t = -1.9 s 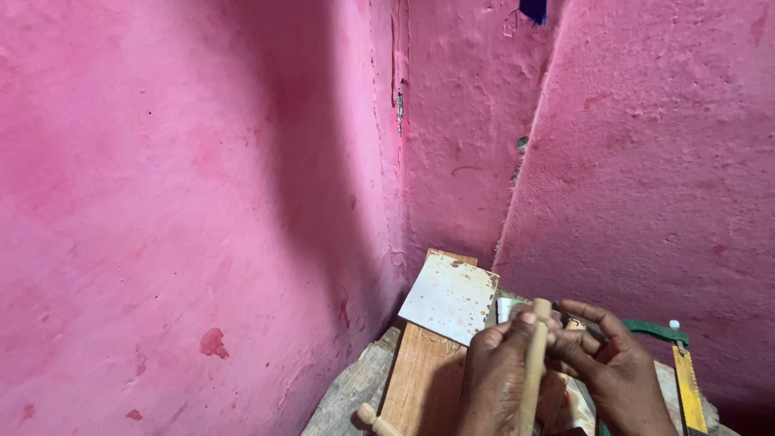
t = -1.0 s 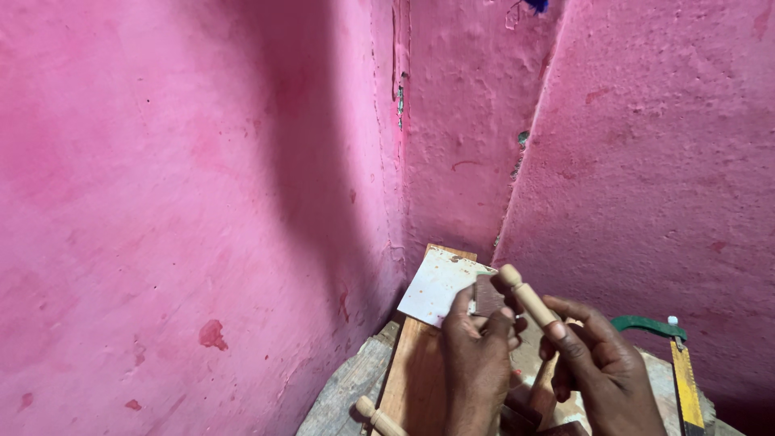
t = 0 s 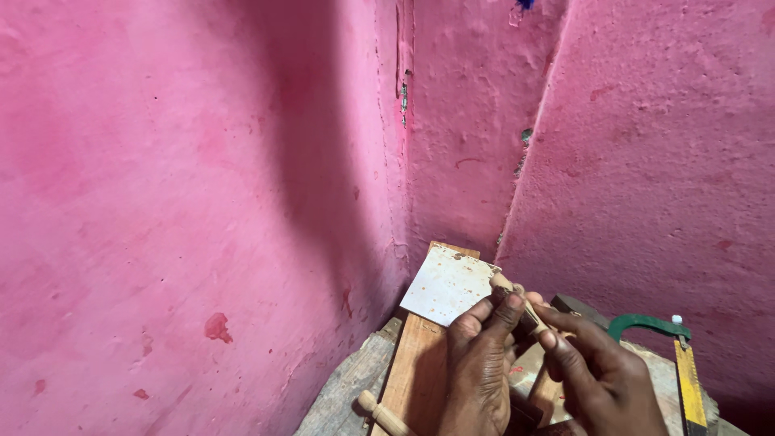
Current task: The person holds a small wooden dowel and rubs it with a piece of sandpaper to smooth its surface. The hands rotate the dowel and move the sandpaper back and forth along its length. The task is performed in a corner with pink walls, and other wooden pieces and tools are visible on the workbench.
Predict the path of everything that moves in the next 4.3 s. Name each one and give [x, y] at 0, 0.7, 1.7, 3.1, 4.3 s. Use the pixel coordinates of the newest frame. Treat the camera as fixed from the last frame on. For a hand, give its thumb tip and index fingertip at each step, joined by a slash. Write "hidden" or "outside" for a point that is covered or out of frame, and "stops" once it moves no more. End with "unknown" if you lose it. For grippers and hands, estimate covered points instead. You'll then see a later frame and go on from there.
wooden dowel with knob end: [541, 331] [552, 340] [544, 335] [544, 354] [553, 364]
brown sandpaper piece: [518, 312] [517, 305] [512, 308] [501, 315] [501, 322]
left hand: [518, 292]/[529, 294] [515, 293]/[516, 291] [511, 291]/[518, 295] [496, 286]/[504, 289] [499, 293]/[518, 309]
right hand: [551, 336]/[540, 320] [576, 329]/[569, 346] [564, 348]/[560, 343] [566, 357]/[549, 355] [579, 362]/[559, 371]

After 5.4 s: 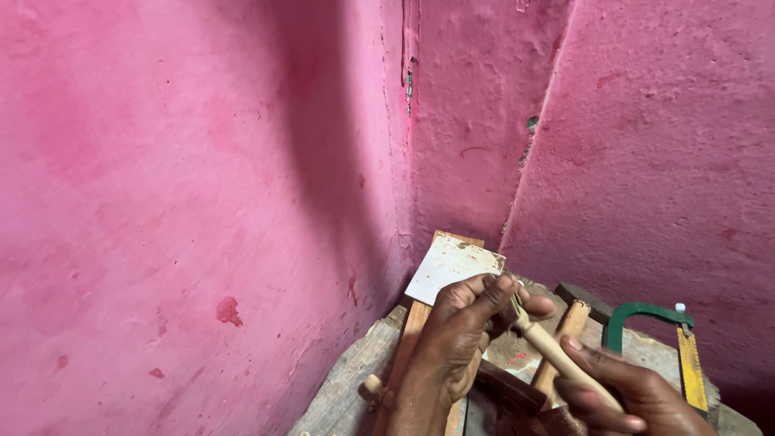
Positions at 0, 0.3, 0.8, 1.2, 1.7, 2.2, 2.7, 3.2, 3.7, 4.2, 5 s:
wooden dowel with knob end: [566, 365] [555, 350] [556, 357] [563, 361] [551, 363] [560, 366] [567, 371] [559, 355] [563, 351] [558, 356] [559, 356]
left hand: [511, 278]/[526, 299] [515, 280]/[527, 295] [515, 279]/[527, 302] [503, 284]/[521, 304] [497, 273]/[516, 296] [505, 282]/[521, 306] [506, 281]/[526, 304] [504, 274]/[519, 298] [505, 274]/[522, 297] [499, 272]/[515, 293] [488, 265]/[513, 297]
right hand: [582, 346]/[586, 384] [568, 347]/[556, 368] [558, 362]/[559, 356] [580, 341]/[566, 349] [571, 351]/[558, 376] [564, 357]/[553, 378] [580, 353]/[564, 379] [588, 329]/[571, 333] [588, 327]/[577, 344] [575, 353]/[562, 352] [570, 346]/[570, 332]

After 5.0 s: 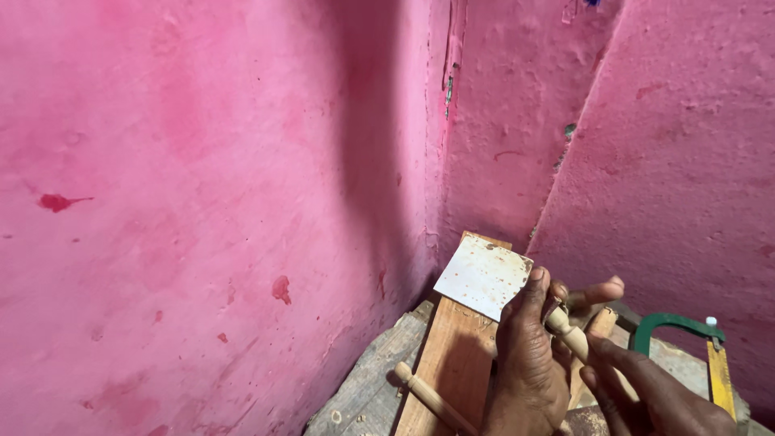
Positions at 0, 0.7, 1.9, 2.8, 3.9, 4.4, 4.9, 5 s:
wooden dowel with knob end: [593, 361] [588, 350] [568, 355] [587, 344] [578, 348] [576, 342] stops
brown sandpaper piece: [551, 311] [491, 300] [530, 320] [547, 309] [544, 301] [540, 300] stops
left hand: [536, 264]/[560, 295] [466, 265]/[513, 257] [524, 298]/[543, 259] [524, 286]/[539, 275] [528, 268]/[545, 297] [525, 271]/[543, 296] [516, 274]/[539, 298] [517, 274]/[538, 301]
right hand: [606, 351]/[605, 338] [605, 358]/[584, 342] [578, 362]/[572, 344] [572, 343]/[568, 343] [579, 356]/[584, 323] [572, 352]/[579, 326] [575, 350]/[576, 325] [581, 346]/[583, 319]

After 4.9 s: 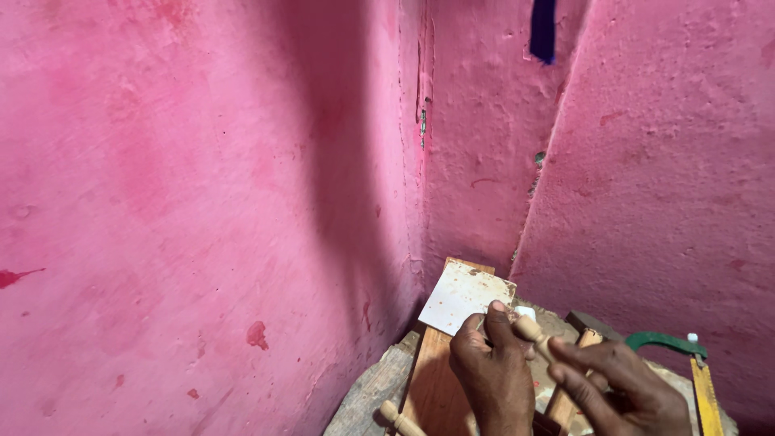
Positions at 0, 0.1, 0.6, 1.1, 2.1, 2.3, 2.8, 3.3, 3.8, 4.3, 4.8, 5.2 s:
wooden dowel with knob end: [558, 363] [562, 362] [607, 345] [552, 351] [529, 352] [553, 366] [548, 349] [567, 337] [556, 340] [553, 331] [551, 342] [552, 349]
brown sandpaper piece: [516, 327] [517, 327] [532, 342] [520, 345] [537, 333] [576, 355] [528, 327] [520, 334] [534, 329] [527, 327] [529, 321] [533, 325]
left hand: [496, 302]/[521, 325] [497, 302]/[520, 328] [512, 304]/[520, 330] [493, 315]/[495, 315] [527, 320]/[533, 312] [554, 335]/[570, 328] [558, 322]/[534, 314] [539, 328]/[520, 326] [506, 314]/[520, 309] [511, 303]/[519, 297] [534, 316]/[539, 314] [534, 314]/[543, 314]
right hand: [560, 376]/[560, 350] [566, 372]/[566, 344] [621, 349]/[612, 342] [569, 361]/[560, 339] [613, 339]/[591, 345] [623, 332]/[597, 330] [548, 387]/[556, 352] [584, 347]/[568, 349] [570, 357]/[569, 337] [570, 352]/[563, 325] [569, 371]/[573, 351] [588, 361]/[556, 354]

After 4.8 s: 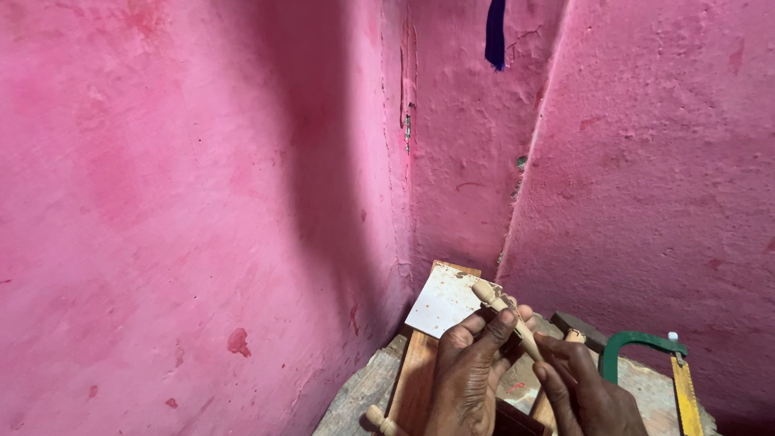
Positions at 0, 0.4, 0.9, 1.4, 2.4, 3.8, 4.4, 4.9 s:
wooden dowel with knob end: [528, 340] [528, 347] [525, 352] [532, 359] [546, 359] [540, 355] [548, 354] [538, 355]
left hand: [507, 315]/[514, 313] [507, 313]/[516, 312] [501, 307]/[511, 308] [503, 315]/[514, 315] [515, 312]/[535, 325] [504, 309]/[520, 315] [512, 305]/[525, 306] [502, 306]/[512, 307]
right hand: [544, 368]/[549, 348] [562, 357]/[532, 352] [562, 361]/[544, 375] [555, 364]/[543, 360] [568, 360]/[539, 368] [571, 362]/[535, 376] [577, 358]/[543, 368] [571, 365]/[533, 375]

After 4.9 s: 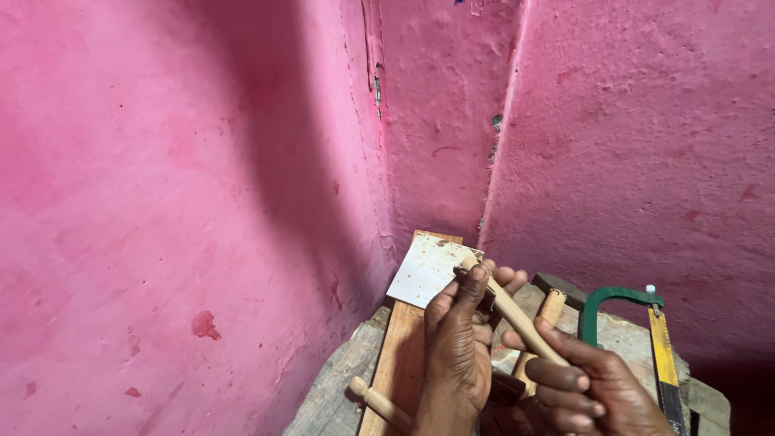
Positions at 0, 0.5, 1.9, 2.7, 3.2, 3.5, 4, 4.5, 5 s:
brown sandpaper piece: [482, 289] [475, 288] [467, 280] [479, 295] [476, 296] [484, 294] [487, 292] [480, 291] [480, 293]
left hand: [479, 271]/[490, 272] [472, 270]/[482, 267] [450, 265]/[469, 262] [487, 275]/[496, 282] [484, 279]/[492, 289] [481, 272]/[497, 278] [485, 274]/[501, 280] [480, 272]/[489, 276] [479, 272]/[483, 271]
right hand: [550, 327]/[513, 339] [545, 330]/[509, 347] [551, 338]/[504, 344] [515, 340]/[511, 327] [516, 348]/[509, 334] [535, 330]/[517, 334] [537, 331]/[519, 348] [528, 341]/[525, 335] [535, 336]/[526, 329]

